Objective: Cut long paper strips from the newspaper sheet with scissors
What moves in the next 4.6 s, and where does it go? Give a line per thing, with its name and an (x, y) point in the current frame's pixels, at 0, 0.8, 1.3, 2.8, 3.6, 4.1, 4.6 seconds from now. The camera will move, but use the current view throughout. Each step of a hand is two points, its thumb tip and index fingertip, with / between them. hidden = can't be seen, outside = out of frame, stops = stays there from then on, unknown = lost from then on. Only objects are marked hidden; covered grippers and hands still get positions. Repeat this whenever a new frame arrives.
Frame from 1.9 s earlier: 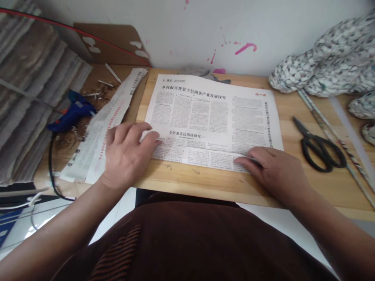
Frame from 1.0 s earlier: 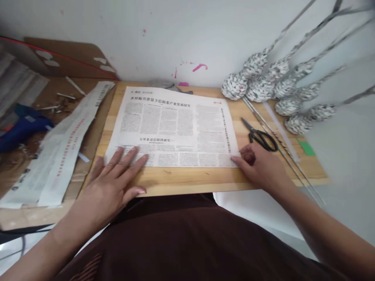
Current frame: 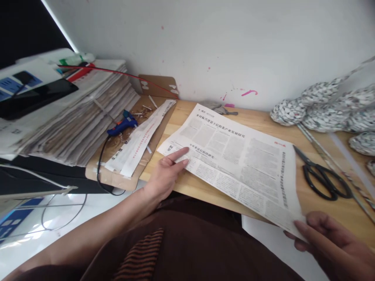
printed newspaper sheet: (233, 160) (208, 144) (203, 143) (206, 141) stops
black scissors: (319, 173) (319, 173) (319, 173) (319, 182) (278, 225) stops
left hand: (190, 160)/(188, 149) (190, 156)/(182, 139) (217, 181)/(212, 162) (221, 187)/(216, 163) stops
right hand: (293, 219)/(301, 222) (234, 199)/(230, 190) (232, 195)/(227, 197) (311, 203)/(303, 195) (266, 231)/(276, 239) (264, 231)/(276, 237) (264, 232)/(281, 236)

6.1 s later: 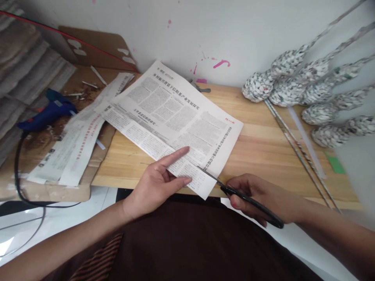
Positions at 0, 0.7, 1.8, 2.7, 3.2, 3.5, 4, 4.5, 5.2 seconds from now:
printed newspaper sheet: (174, 125) (176, 126) (179, 128) (180, 131) (182, 132) (183, 131) (184, 132) (186, 131) (192, 137)
black scissors: (239, 195) (233, 190) (230, 189) (226, 190) (223, 188) (221, 187) (216, 183) stops
left hand: (192, 178)/(187, 149) (193, 181)/(187, 148) (186, 168)/(180, 145) (187, 169)/(182, 145) (186, 171)/(182, 146) (186, 171)/(182, 146) (188, 174)/(185, 148) (179, 163)/(174, 141) (178, 162)/(173, 140)
right hand: (224, 203)/(239, 208) (215, 197)/(231, 207) (209, 199)/(235, 208) (207, 201)/(221, 205) (205, 196)/(214, 198) unknown

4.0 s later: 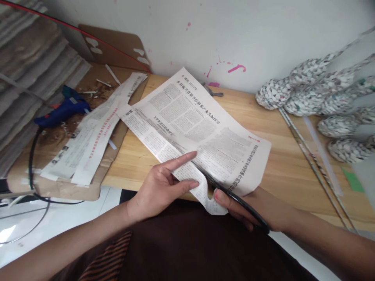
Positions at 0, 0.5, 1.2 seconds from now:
printed newspaper sheet: (198, 138) (200, 137) (206, 143)
left hand: (201, 183)/(197, 154) (192, 170)/(186, 146) (191, 169)/(186, 144)
right hand: (211, 200)/(233, 212) (216, 207)/(226, 204) (209, 200)/(238, 212)

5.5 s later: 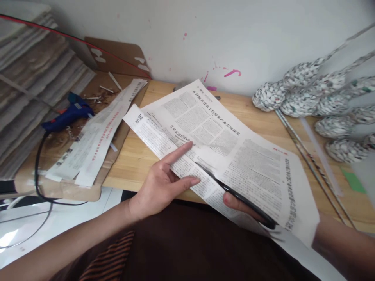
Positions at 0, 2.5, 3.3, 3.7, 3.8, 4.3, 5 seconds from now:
printed newspaper sheet: (226, 155) (210, 149) (214, 152) (218, 154) (218, 154) (214, 149) (217, 149)
black scissors: (234, 194) (317, 214) (240, 190) (258, 187) (246, 189) (256, 196) (238, 179)
left hand: (202, 181)/(193, 144) (194, 168)/(186, 142) (197, 175)/(189, 145) (197, 176)/(189, 145) (198, 175)/(189, 144) (194, 170)/(181, 138) (196, 171)/(188, 143)
right hand: (226, 192)/(225, 158) (299, 238)/(305, 233) (230, 201)/(255, 204) (241, 193)/(255, 202) (236, 191)/(251, 205) (243, 200)/(255, 215) (222, 182)/(242, 199)

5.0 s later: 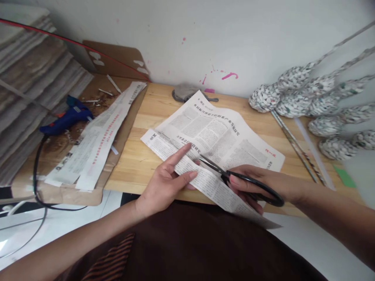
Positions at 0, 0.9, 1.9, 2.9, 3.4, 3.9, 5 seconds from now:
printed newspaper sheet: (218, 150) (205, 144) (217, 146) (219, 146) (221, 148) (222, 149) (224, 149)
black scissors: (239, 179) (238, 162) (233, 176) (223, 178) (225, 177) (226, 176) (220, 175)
left hand: (198, 172)/(189, 144) (190, 167)/(179, 140) (202, 173)/(189, 139) (204, 173)/(186, 138) (194, 161)/(186, 136) (190, 159)/(176, 128) (192, 164)/(178, 131)
right hand: (225, 182)/(244, 198) (224, 171)/(237, 177) (218, 175)/(233, 196) (207, 184)/(221, 190) (211, 187)/(224, 191) (209, 182)/(219, 188) (204, 182)/(209, 186)

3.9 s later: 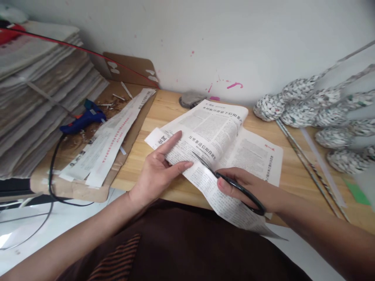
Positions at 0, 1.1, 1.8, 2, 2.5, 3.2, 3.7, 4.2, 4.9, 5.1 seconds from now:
black scissors: (227, 181) (222, 180) (219, 177) (218, 177) (216, 176) (214, 174) (214, 176) (208, 171) (203, 167) (203, 166)
left hand: (193, 163)/(181, 133) (195, 168)/(183, 136) (187, 161)/(179, 137) (186, 160)/(177, 134) (185, 160)/(176, 133) (188, 162)/(178, 134) (179, 155)/(174, 135) (179, 157)/(172, 133) (179, 156)/(165, 128) (171, 153)/(157, 140)
right hand: (210, 186)/(220, 193) (205, 186)/(211, 190) (203, 186)/(212, 189) (201, 184)/(207, 188) (202, 186)/(211, 188) (197, 182)/(205, 187) (200, 186)/(213, 187) (191, 179)/(199, 183) (187, 178)/(204, 179) (187, 174)/(203, 177)

